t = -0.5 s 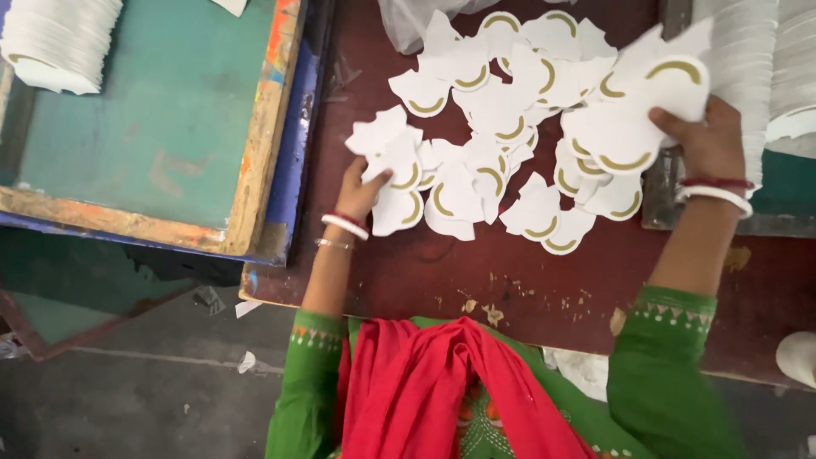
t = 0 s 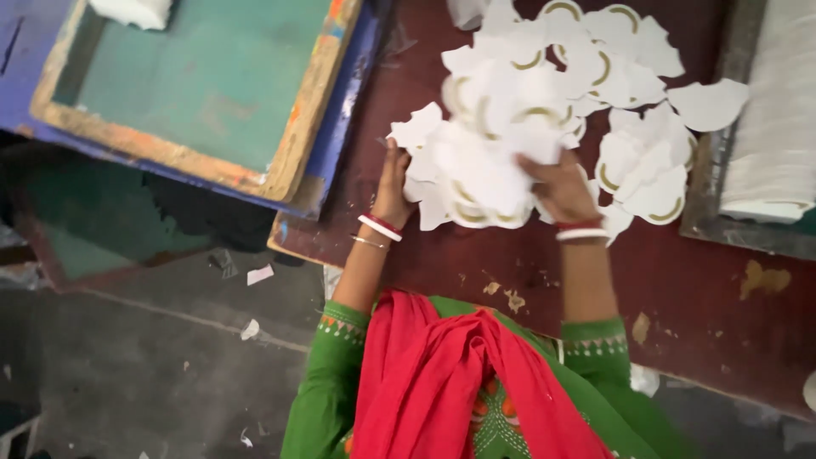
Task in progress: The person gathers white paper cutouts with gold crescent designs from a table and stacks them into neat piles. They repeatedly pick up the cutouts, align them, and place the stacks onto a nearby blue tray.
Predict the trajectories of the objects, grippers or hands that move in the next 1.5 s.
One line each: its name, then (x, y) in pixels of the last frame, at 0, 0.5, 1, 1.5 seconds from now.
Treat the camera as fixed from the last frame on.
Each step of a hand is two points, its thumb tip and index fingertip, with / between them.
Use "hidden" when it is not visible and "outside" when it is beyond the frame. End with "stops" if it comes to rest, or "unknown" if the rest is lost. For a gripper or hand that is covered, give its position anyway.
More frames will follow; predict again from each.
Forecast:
small bunch of white cutouts with gold crescents: (423, 159) (441, 166) (412, 202) (402, 212)
loose cluster of white cutouts with gold crescents: (509, 171) (508, 168) (548, 120) (540, 124)
left hand: (400, 143)/(430, 140) (434, 168)/(431, 152) (398, 213)/(404, 193) (388, 224)/(397, 200)
right hand: (518, 161)/(529, 137) (478, 204)/(508, 159) (503, 141)/(521, 126) (443, 204)/(438, 197)

